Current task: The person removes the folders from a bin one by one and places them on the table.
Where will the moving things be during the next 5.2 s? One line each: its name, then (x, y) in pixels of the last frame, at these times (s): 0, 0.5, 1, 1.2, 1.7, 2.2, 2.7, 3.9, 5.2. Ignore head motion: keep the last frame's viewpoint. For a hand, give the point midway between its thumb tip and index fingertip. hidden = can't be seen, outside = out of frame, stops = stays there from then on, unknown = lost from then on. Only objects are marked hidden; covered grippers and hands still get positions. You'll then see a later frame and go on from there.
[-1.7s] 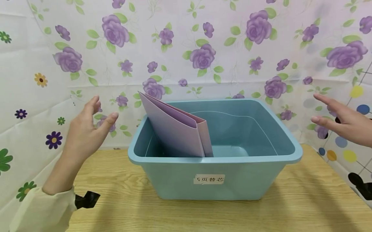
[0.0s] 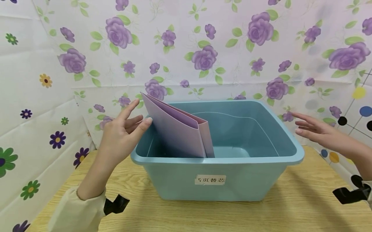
purple folder: (176, 135) (176, 135) (176, 135) (176, 135) (176, 135) (176, 135) (176, 135) (189, 130) (170, 129)
left hand: (145, 110) (153, 112) (160, 114) (165, 115) (173, 115) (182, 117) (190, 120) (190, 125) (161, 115)
right hand: (289, 120) (283, 121) (278, 121) (275, 122) (274, 122) unknown

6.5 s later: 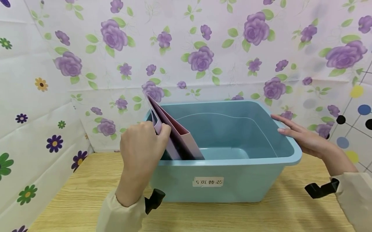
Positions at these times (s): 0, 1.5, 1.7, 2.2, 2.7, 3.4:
purple folder: (163, 132) (158, 128) (158, 126) (154, 121) (150, 117) (143, 111)
left hand: (152, 136) (141, 112) (139, 109) (133, 102) (123, 95) (114, 84)

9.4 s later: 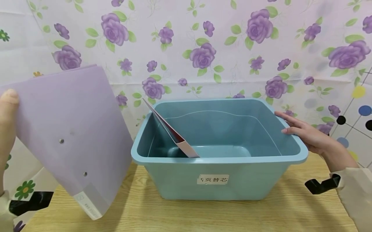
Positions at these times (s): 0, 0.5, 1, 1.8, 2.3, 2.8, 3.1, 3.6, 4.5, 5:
purple folder: hidden hidden (77, 153) (78, 162) (79, 163) (79, 168) (84, 174) (88, 180) (92, 175) (98, 174)

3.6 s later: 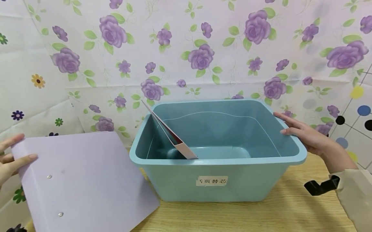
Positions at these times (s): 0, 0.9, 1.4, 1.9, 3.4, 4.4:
purple folder: (87, 182) (91, 177) (97, 176) (102, 177) (114, 181) (120, 183)
left hand: (32, 143) (42, 141) (56, 140) (66, 141) (91, 144) (98, 148)

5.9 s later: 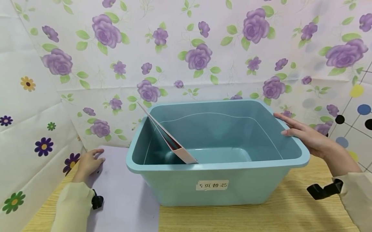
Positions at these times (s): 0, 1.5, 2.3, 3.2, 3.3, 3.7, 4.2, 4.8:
left hand: (104, 154) (106, 155) (105, 154) (102, 147) (101, 146) (97, 143) (96, 136) (98, 133)
right hand: (275, 122) (275, 122) (275, 121) (280, 119) (281, 117) (284, 116) (280, 114) (268, 114)

